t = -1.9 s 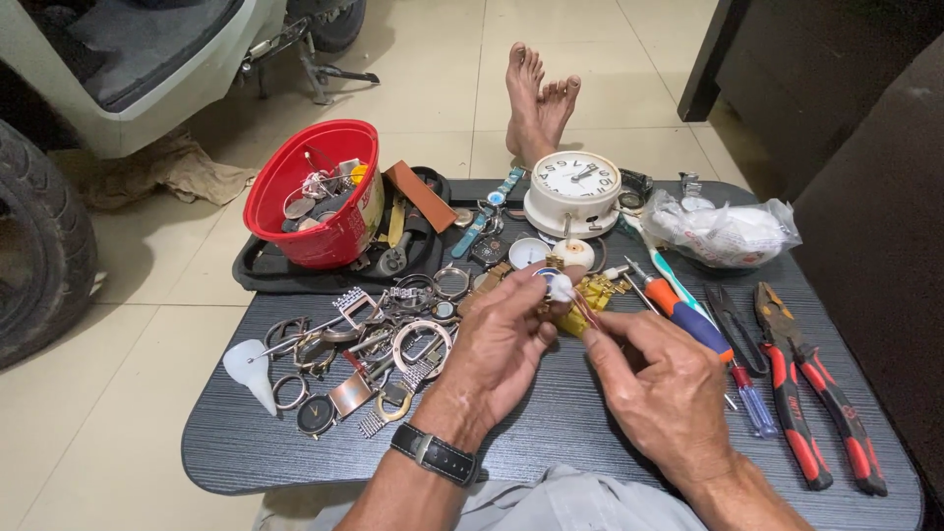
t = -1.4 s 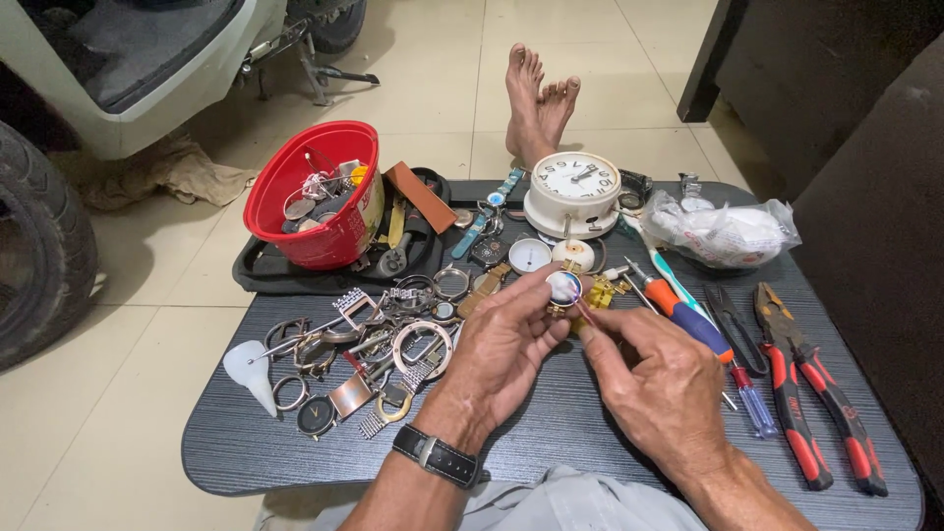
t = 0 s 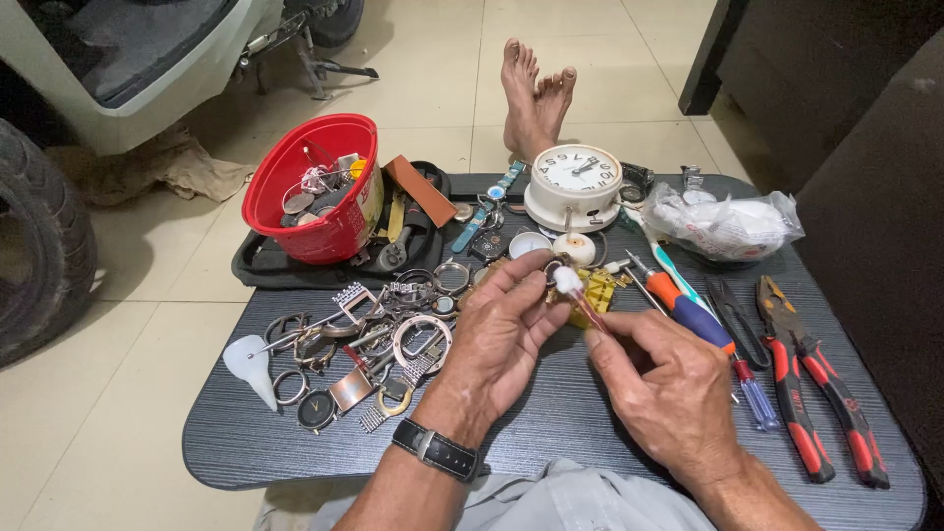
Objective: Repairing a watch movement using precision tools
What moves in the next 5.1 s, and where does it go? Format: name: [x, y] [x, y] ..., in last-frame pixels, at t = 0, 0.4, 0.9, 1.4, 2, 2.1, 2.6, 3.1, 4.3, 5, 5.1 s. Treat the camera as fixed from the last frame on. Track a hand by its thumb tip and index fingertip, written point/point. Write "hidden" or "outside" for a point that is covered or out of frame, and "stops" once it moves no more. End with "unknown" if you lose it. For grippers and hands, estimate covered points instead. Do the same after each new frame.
left hand: [537, 277]/[546, 254] [539, 274]/[551, 255] [538, 276]/[542, 256] [548, 279]/[553, 264] [547, 286]/[556, 254] [553, 285]/[561, 255] [546, 284]/[552, 251] [554, 289]/[561, 253] stops
right hand: [596, 343]/[594, 324] [591, 346]/[590, 327] [592, 348]/[597, 324] [601, 342]/[596, 320] [605, 334]/[602, 314] [611, 328]/[611, 312] [600, 339]/[597, 322] stops

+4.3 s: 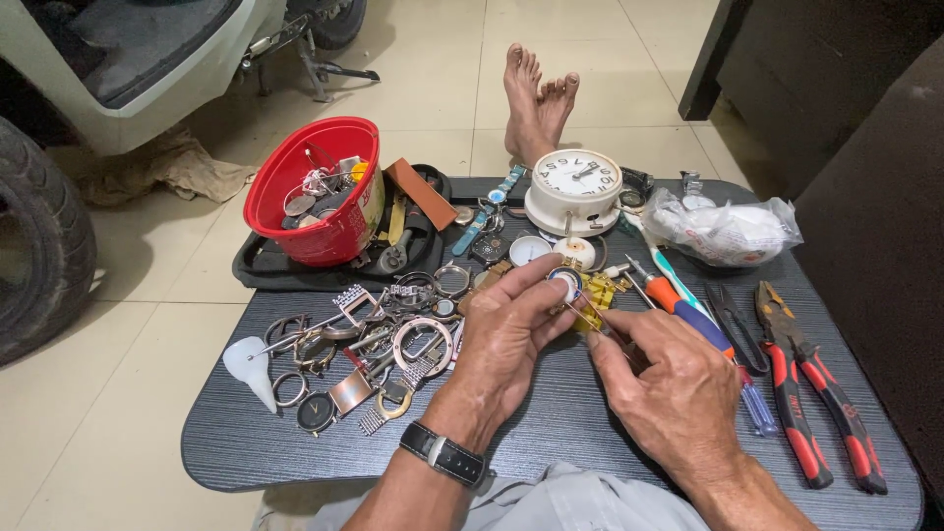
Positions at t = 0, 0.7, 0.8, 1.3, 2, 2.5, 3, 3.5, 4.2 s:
pink tweezers: [599, 324] [595, 317] [599, 319] [609, 306] [609, 304] [598, 316] [599, 321] [598, 322] [593, 315]
small white cotton wad: [566, 289] [566, 289] [570, 288] [581, 274] [582, 270] [567, 280] [569, 282] [567, 283] [561, 281]
right hand: [602, 341]/[602, 322] [599, 337]/[597, 324] [604, 336]/[601, 321] [615, 328]/[616, 314] [611, 320]/[614, 307] [596, 331]/[596, 314] [599, 339]/[601, 317] [599, 341]/[597, 319] [596, 329]/[596, 316]

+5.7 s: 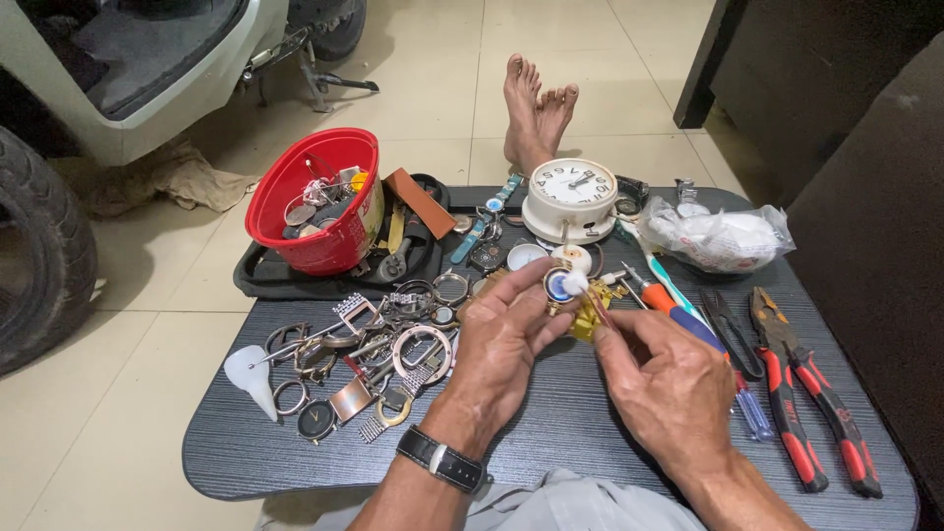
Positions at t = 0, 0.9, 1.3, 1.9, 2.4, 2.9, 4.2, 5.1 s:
left hand: [548, 294]/[548, 261] [547, 287]/[551, 261] [551, 285]/[556, 258] [555, 281]/[559, 255] [555, 277]/[555, 251] [565, 272]/[558, 257] [555, 284]/[557, 257] [555, 281]/[554, 253]

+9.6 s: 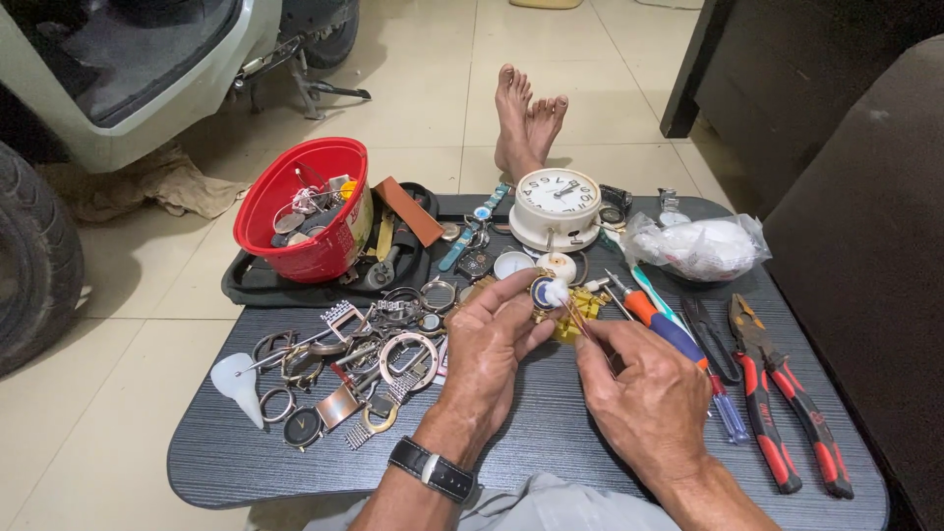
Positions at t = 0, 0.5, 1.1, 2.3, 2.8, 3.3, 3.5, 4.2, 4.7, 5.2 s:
pink tweezers: [581, 324] [576, 328] [571, 323] [573, 331] [578, 331] [573, 333] [573, 331] [570, 331] [610, 306] [662, 289]
small white cotton wad: [556, 294] [548, 294] [545, 288] [544, 296] [548, 302] [543, 305] [547, 299] [547, 302] [581, 282] [637, 262]
right hand: [589, 346]/[591, 332] [583, 345]/[582, 332] [573, 340]/[576, 323] [573, 349]/[579, 329] [586, 351]/[585, 336] [584, 353]/[580, 338] [580, 345]/[577, 330] [577, 352]/[578, 337] [610, 331]/[613, 318] [665, 301]/[675, 296]

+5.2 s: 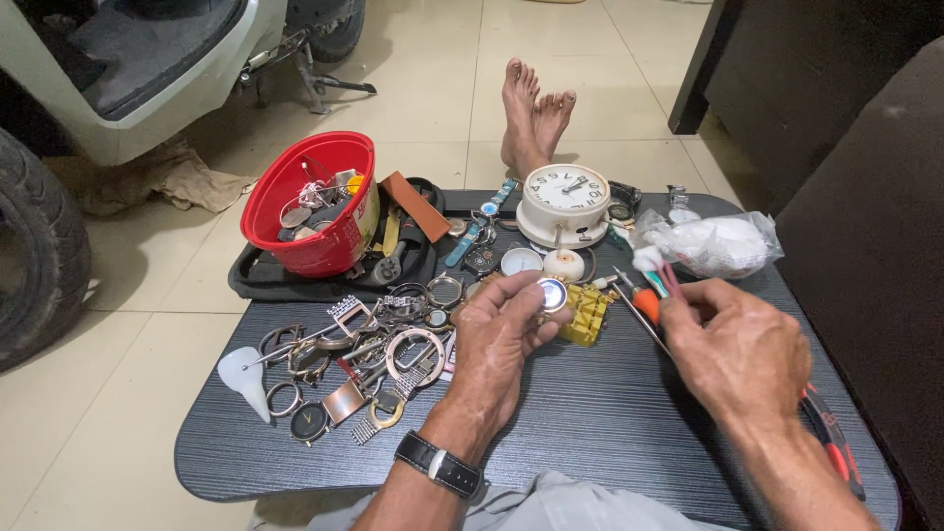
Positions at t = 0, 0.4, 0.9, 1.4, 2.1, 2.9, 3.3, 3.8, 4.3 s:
small gold watch with blue dial: [550, 295] [551, 295] [552, 296] [551, 296] [521, 296] [448, 269] [464, 264] [532, 304] [555, 316]
pink tweezers: [673, 288] [715, 269] [705, 283] [703, 289] [705, 297] stops
small white cotton wad: [647, 260] [681, 224] hidden hidden hidden hidden hidden hidden hidden
clear plastic bag of cotton: [710, 243] [702, 239] [690, 242] stops
small white glue tube: [448, 354] [448, 354] [448, 354] [448, 354] hidden hidden [503, 337] [600, 314] [624, 294]
left hand: [539, 293]/[539, 274] [538, 294]/[541, 277] [540, 293]/[543, 279] [537, 292]/[542, 276] [515, 295]/[519, 271] [435, 267]/[437, 243] [454, 270]/[451, 239] [535, 307]/[532, 281] [550, 316]/[551, 290]
right hand: [676, 299]/[686, 295] [724, 267]/[738, 269] [696, 291]/[711, 285] [675, 293]/[726, 266] [547, 339]/[543, 327] [482, 358]/[469, 348] [522, 349]/[528, 361] [587, 325]/[608, 288] [621, 289]/[631, 281]

